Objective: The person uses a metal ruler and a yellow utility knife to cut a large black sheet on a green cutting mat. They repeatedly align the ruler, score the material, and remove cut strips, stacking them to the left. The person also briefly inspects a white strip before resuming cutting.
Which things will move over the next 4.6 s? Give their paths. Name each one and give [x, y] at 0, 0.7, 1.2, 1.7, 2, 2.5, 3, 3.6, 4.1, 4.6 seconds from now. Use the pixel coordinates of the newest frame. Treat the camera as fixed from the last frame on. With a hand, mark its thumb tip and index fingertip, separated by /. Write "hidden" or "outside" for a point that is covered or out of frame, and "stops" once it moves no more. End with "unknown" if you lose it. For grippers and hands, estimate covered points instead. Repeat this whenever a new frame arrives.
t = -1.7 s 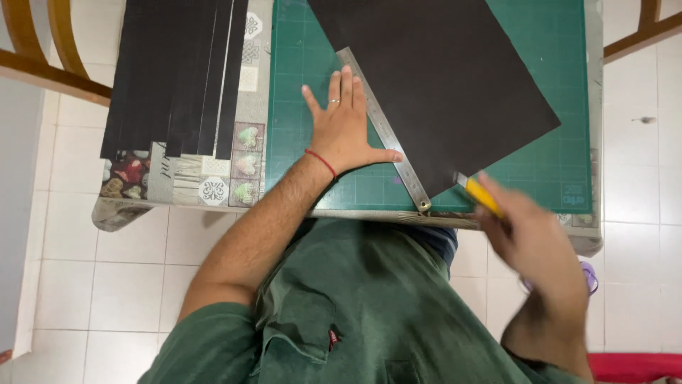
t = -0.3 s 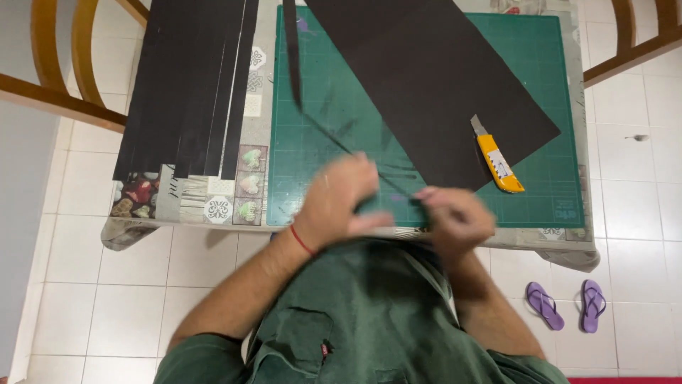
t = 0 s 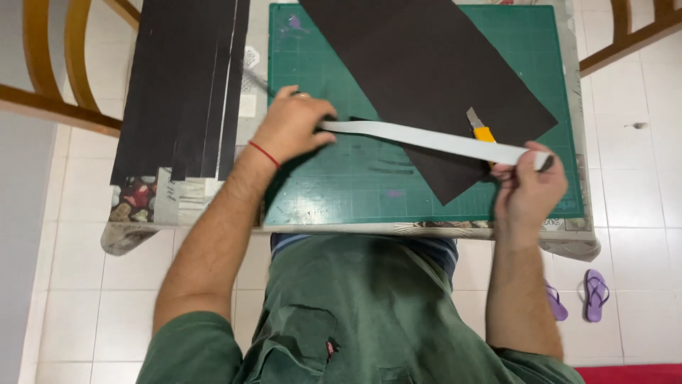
metal ruler: [448, 145] [489, 142] [484, 137] stops
long black strip with white back: [400, 133] [411, 124] [407, 122] [404, 120] [402, 121] [403, 122] [401, 124] [400, 124] [400, 123] [386, 135]
left hand: [335, 142]/[333, 117] [285, 137]/[268, 116] [240, 122]/[236, 103] [230, 109]/[209, 85] [228, 110]/[204, 85] [218, 106]/[220, 103] [220, 108]/[207, 89] [219, 106]/[202, 88] [215, 107]/[203, 92] [190, 149]/[186, 149]
right hand: [531, 150]/[529, 145] [540, 143]/[567, 145] [578, 132]/[578, 143] [571, 122]/[567, 138] [572, 124]/[566, 139] [586, 130]/[580, 144] [569, 135]/[593, 132] [567, 135]/[591, 132] [565, 135]/[586, 129] [565, 130]/[579, 133]

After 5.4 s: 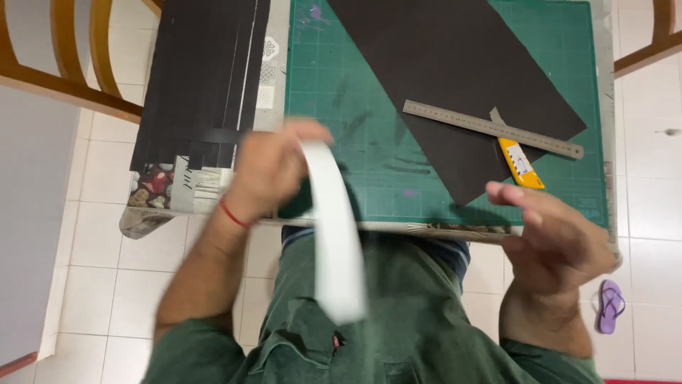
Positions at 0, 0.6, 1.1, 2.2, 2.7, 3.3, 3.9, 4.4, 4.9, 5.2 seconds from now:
large black sheet: [445, 69] [445, 69] [445, 69] [431, 65] [431, 72] [430, 71] [443, 111] [463, 133] stops
metal ruler: [492, 129] [492, 129] [492, 129] [652, 86] outside [656, 78] [520, 102] [432, 130] [396, 135] [384, 145]
yellow utility knife: [517, 158] [517, 158] [511, 153] [585, 156] [608, 175] [595, 172] [542, 172] [486, 172] [446, 160] [437, 167]
long black strip with white back: [315, 155] [264, 90] [230, 47] stops
left hand: [303, 142]/[324, 142] outside [407, 124]/[394, 73] [423, 149]/[388, 91] [421, 147]/[387, 88] [421, 146]/[388, 88] [427, 187]/[420, 150] [424, 182]/[407, 139] [403, 178]/[386, 142] [381, 172]/[356, 134]
right hand: [502, 239]/[525, 219] [490, 214]/[499, 196] [500, 159]/[532, 137] [593, 165]/[589, 162] [582, 177]/[600, 173] [574, 164]/[577, 183] [520, 169]/[528, 177] [464, 179]/[473, 167] [436, 175]/[444, 161] [426, 177]/[434, 173]

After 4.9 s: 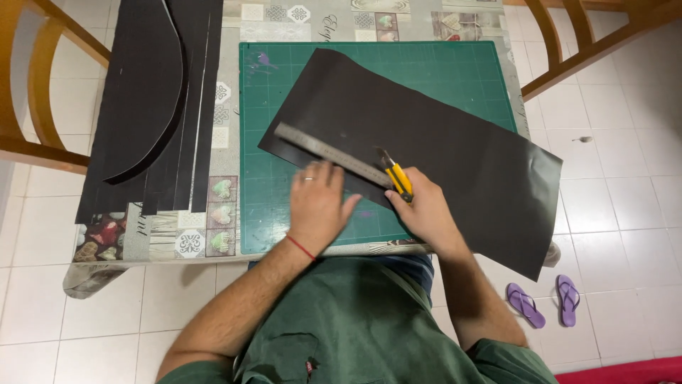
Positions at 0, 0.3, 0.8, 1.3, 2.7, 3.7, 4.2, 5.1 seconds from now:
metal ruler: [341, 159] [332, 169] [323, 169] [325, 170] [330, 169] [324, 166] stops
yellow utility knife: [397, 179] [390, 186] [381, 188] [382, 194] [374, 188] [379, 184] stops
left hand: [361, 199]/[341, 168] [339, 196]/[312, 163] [314, 188]/[294, 167] [281, 168]/[255, 135] [285, 155]/[296, 142] [254, 148]/[281, 119] [253, 141]/[275, 129] [262, 142]/[277, 136]
right hand: [389, 194]/[395, 180] [381, 197]/[388, 192] [370, 199]/[381, 193] [368, 199]/[380, 196] [367, 200]/[379, 195] [371, 196]/[383, 189] [370, 192]/[384, 189] [369, 192]/[383, 183]

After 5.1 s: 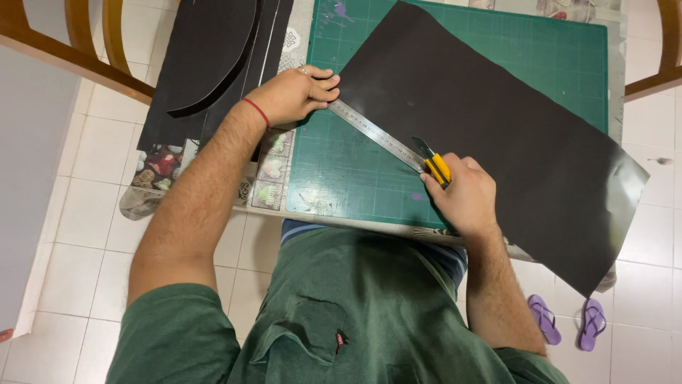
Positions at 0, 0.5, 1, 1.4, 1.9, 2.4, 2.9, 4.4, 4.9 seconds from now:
large black sheet: [486, 133] [486, 133] [486, 133] [482, 141] [472, 141] [469, 129] stops
metal ruler: [382, 137] [389, 143] [388, 143] [381, 136] [376, 125] [376, 114] [375, 115] [373, 105] [373, 108]
yellow utility knife: [438, 167] [468, 182] [469, 179] [455, 182] [423, 118] [355, 53] [351, 51] [432, 166] [448, 192]
left hand: [323, 102]/[339, 99] [324, 104]/[337, 97] [325, 103]/[339, 97] [318, 92]/[336, 85] [394, 151]/[344, 85] [390, 132]/[345, 59] [392, 136]/[346, 58] [394, 137]/[338, 60] [394, 137]/[337, 61]
right hand: [425, 176]/[442, 170] [449, 193]/[463, 189] [452, 191]/[462, 183] [438, 195]/[448, 188] [421, 140]/[424, 115] [358, 68]/[352, 37] [357, 64]/[347, 36] [440, 187]/[429, 155] [459, 216]/[448, 183]

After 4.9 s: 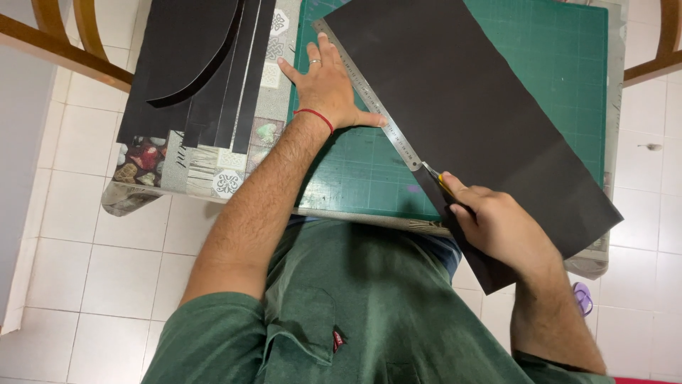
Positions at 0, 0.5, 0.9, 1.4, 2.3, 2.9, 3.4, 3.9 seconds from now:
yellow utility knife: [445, 185] [460, 146] [355, 38] [342, 32] [375, 83] [423, 152] [444, 183] [460, 184]
right hand: [456, 209]/[445, 175] [466, 164]/[452, 125] [362, 57]/[354, 20] [353, 51]/[342, 18] [388, 101]/[368, 74] [436, 179]/[424, 143] [458, 213]/[447, 175] [468, 209]/[462, 170]

